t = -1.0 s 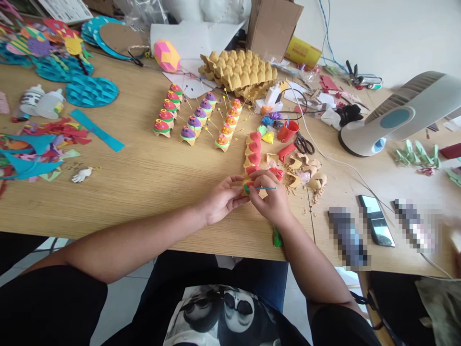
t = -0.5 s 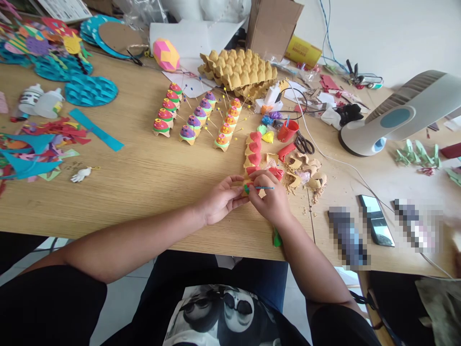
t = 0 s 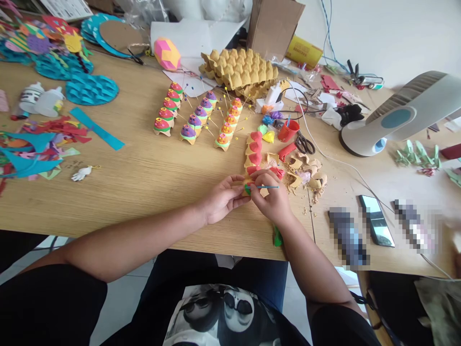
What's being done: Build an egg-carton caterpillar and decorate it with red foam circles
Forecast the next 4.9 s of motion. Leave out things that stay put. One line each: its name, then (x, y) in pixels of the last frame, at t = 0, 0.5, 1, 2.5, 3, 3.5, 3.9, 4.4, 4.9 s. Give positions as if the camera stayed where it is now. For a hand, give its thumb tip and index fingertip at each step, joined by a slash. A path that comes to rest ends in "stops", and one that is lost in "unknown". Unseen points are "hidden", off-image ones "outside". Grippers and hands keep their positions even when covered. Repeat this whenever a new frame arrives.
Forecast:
thin blue paintbrush: (265, 186) (267, 186) (286, 174) hidden hidden hidden hidden hidden hidden
left hand: (245, 187)/(242, 179) (245, 186)/(242, 179) (239, 181)/(239, 176) (236, 176)/(242, 169) (243, 184)/(247, 168) (244, 186)/(247, 166) (245, 182)/(246, 166) (246, 183)/(245, 169) (241, 176)/(236, 170)
right hand: (252, 185)/(256, 190) (253, 184)/(257, 190) (274, 169)/(276, 175) (259, 171)/(261, 184) (260, 179)/(266, 180) (259, 180)/(266, 183) stops

